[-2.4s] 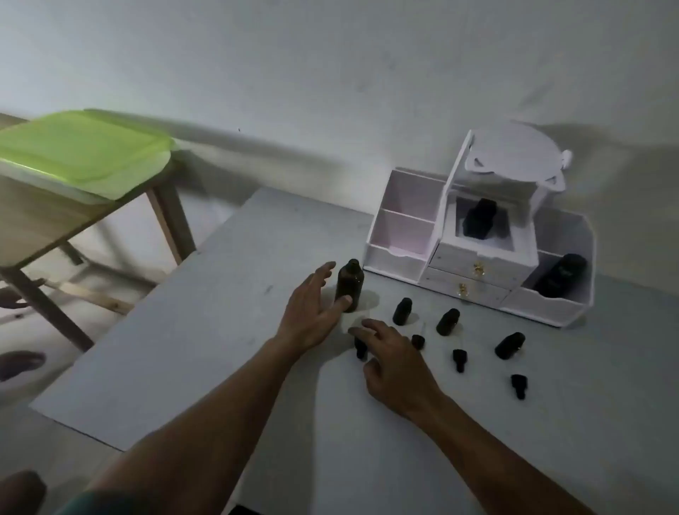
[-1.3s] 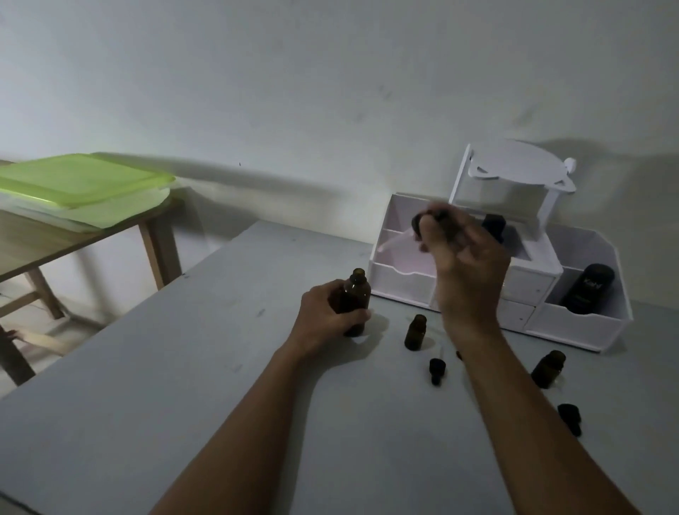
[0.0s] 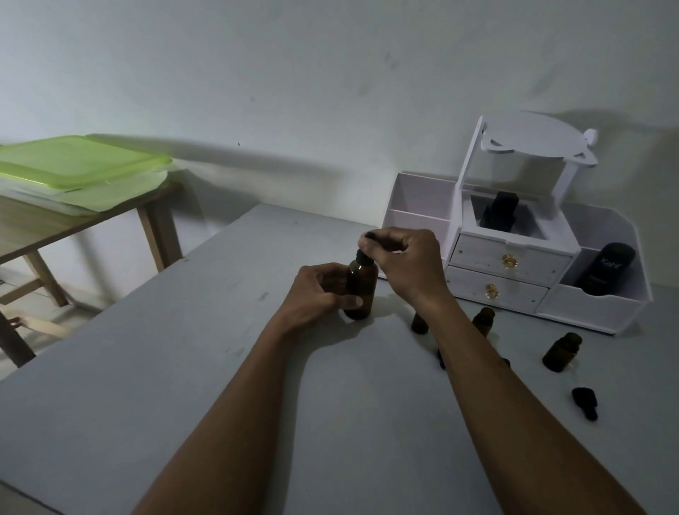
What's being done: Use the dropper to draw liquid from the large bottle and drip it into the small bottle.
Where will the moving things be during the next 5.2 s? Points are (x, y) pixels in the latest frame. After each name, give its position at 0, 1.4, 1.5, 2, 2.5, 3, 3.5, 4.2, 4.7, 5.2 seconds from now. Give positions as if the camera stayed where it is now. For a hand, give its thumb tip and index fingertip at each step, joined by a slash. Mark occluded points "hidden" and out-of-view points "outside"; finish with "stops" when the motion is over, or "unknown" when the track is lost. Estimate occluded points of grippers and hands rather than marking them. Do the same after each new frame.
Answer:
long glass dropper with black cap: (366, 255) (473, 186) (484, 200) (480, 233) (465, 247) (461, 250) (457, 250) (433, 193) (396, 206) (365, 254)
left hand: (358, 300)/(355, 273) (398, 277)/(391, 280) (423, 297)/(419, 290) (432, 323)/(424, 295) (426, 322)/(423, 297) (426, 322)/(421, 298) (425, 321)/(421, 295) (362, 277)/(347, 247) (355, 297)/(354, 264) (357, 294)/(353, 265)
right hand: (364, 238)/(364, 234) (483, 163)/(477, 161) (492, 179)/(488, 177) (483, 213)/(487, 211) (467, 230)/(465, 225) (463, 233)/(460, 234) (457, 231)/(456, 233) (440, 175)/(443, 172) (401, 187)/(401, 184) (362, 236)/(363, 233)

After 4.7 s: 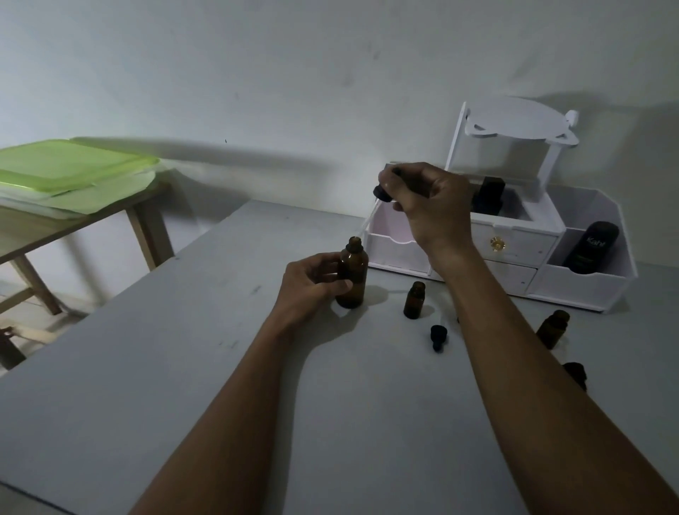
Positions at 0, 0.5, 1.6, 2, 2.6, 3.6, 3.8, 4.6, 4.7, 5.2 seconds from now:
long glass dropper with black cap: (382, 193) (355, 243) (360, 212) (426, 169) (460, 213) (441, 237) (440, 238) (412, 179) (406, 182) (378, 196)
left hand: (347, 287)/(345, 255) (349, 284)/(344, 256) (353, 284)/(346, 253) (370, 245)/(364, 232) (430, 308)/(416, 280) (419, 307)/(411, 282) (419, 307)/(411, 283) (345, 266)/(334, 239) (350, 282)/(341, 248) (345, 289)/(344, 255)
right hand: (386, 174)/(386, 170) (351, 226)/(352, 223) (355, 194)/(357, 196) (430, 145)/(430, 146) (461, 193)/(460, 189) (441, 219)/(440, 224) (439, 219)/(438, 223) (418, 164)/(420, 160) (410, 166)/(414, 161) (381, 179)/(382, 174)

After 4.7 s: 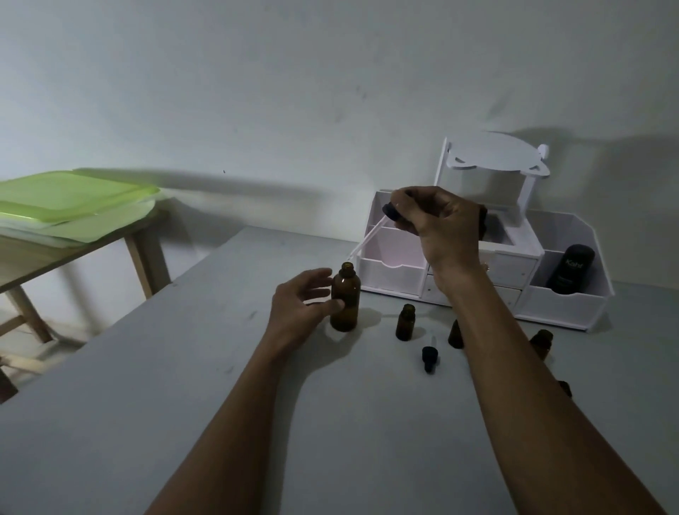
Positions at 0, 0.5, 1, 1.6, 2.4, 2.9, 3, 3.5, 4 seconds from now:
long glass dropper with black cap: (392, 211) (367, 224) (347, 265) (346, 269) (386, 195) (436, 235) (438, 239) (429, 254) (427, 259)
left hand: (343, 306)/(334, 273) (338, 312)/(336, 279) (339, 311)/(337, 281) (339, 310)/(336, 281) (330, 285)/(321, 267) (408, 323)/(393, 294) (410, 327)/(392, 296) (411, 327)/(400, 304) (409, 327)/(400, 303)
right hand: (395, 197)/(398, 193) (369, 209)/(370, 205) (344, 250)/(345, 245) (342, 251)/(344, 252) (386, 176)/(390, 177) (439, 218)/(436, 221) (441, 223)/(439, 225) (427, 238)/(427, 242) (426, 242)/(426, 248)

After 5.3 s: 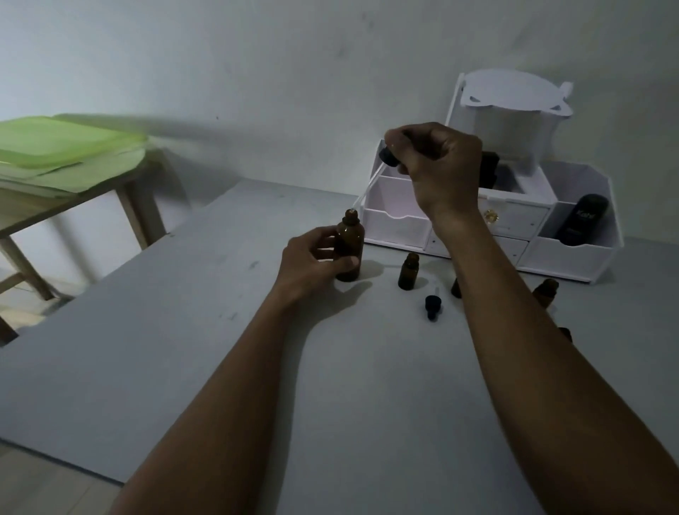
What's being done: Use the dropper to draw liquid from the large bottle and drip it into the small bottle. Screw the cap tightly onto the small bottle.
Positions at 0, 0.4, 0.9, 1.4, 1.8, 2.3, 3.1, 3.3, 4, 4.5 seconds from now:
long glass dropper with black cap: (389, 157) (358, 189) (349, 213) stops
small black dropper cap: (433, 305) (433, 305) (433, 305) (434, 309) (444, 220) (423, 235) (415, 252) stops
left hand: (354, 264)/(345, 228) (351, 262)/(339, 229) (350, 223)/(335, 214) (407, 277)/(398, 242) (412, 279)/(405, 252) (410, 280)/(405, 254) stops
right hand: (390, 133)/(391, 134) (355, 172)/(355, 168) (381, 207)/(381, 193) (439, 323)/(413, 310) (443, 220)/(445, 210) (423, 234)/(425, 227) (407, 257)/(407, 233) (404, 255)/(408, 237) (402, 257)/(409, 232) (411, 250)/(412, 234)

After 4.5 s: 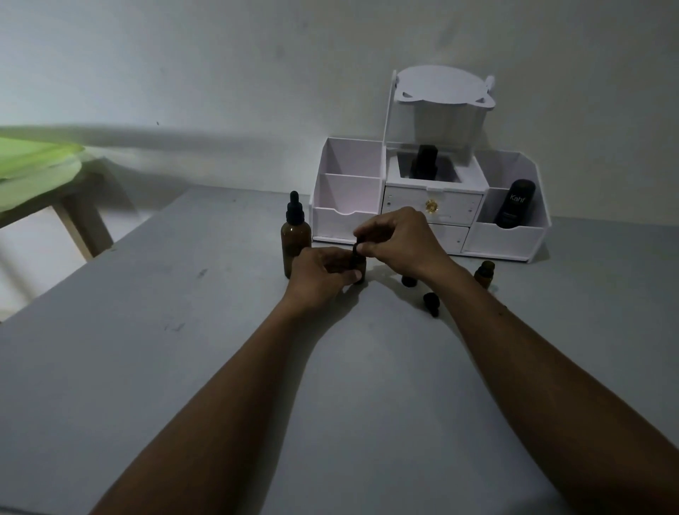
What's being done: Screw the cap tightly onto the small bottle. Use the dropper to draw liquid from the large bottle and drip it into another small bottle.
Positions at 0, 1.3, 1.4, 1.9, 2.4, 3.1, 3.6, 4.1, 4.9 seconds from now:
long glass dropper with black cap: (294, 212) (294, 212) (294, 212) (294, 212) (296, 215) (295, 209) (371, 104) (451, 181) (440, 201)
left hand: (359, 272)/(356, 253) (358, 274)/(356, 256) (358, 274)/(356, 256) (337, 252)/(327, 247) (303, 259)/(284, 227) (301, 259)/(289, 234) (297, 209)/(270, 194) (432, 276)/(403, 246) (426, 274)/(430, 270)
right hand: (357, 244)/(358, 229) (357, 248)/(357, 235) (357, 249)/(357, 235) (351, 210)/(358, 193) (285, 198)/(292, 189) (290, 190)/(291, 190) (375, 77)/(377, 76) (453, 161)/(450, 157) (438, 180)/(442, 178)

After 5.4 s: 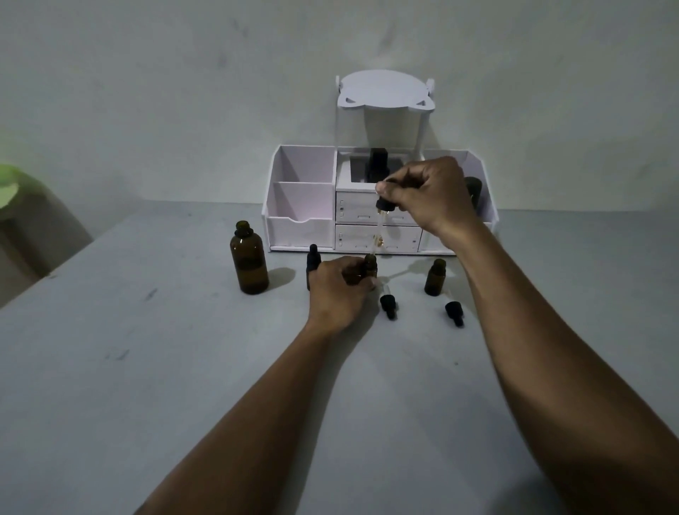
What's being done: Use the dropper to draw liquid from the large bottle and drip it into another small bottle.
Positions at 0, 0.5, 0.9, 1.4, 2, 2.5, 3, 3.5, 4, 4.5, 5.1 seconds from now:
long glass dropper with black cap: (386, 203) (385, 154) (282, 157) (249, 173) (242, 224) (242, 221) (242, 143) (382, 151) (395, 191) (388, 205) (384, 204)
left hand: (378, 279)/(381, 272) (315, 248)/(310, 233) (240, 256)/(219, 228) (250, 272)/(243, 243) (246, 271)/(239, 243) (247, 271)/(239, 242) (235, 257)/(206, 224) (343, 262)/(337, 242) (375, 277)/(360, 253) (367, 278)/(367, 259) (368, 276)/(364, 256)
right hand: (381, 185)/(383, 181) (383, 127)/(385, 129) (282, 139)/(284, 136) (247, 156)/(246, 151) (235, 207)/(239, 206) (235, 204)/(238, 204) (237, 118)/(242, 118) (377, 124)/(379, 119) (390, 173)/(393, 171) (381, 187)/(386, 187) (378, 186)/(382, 184)

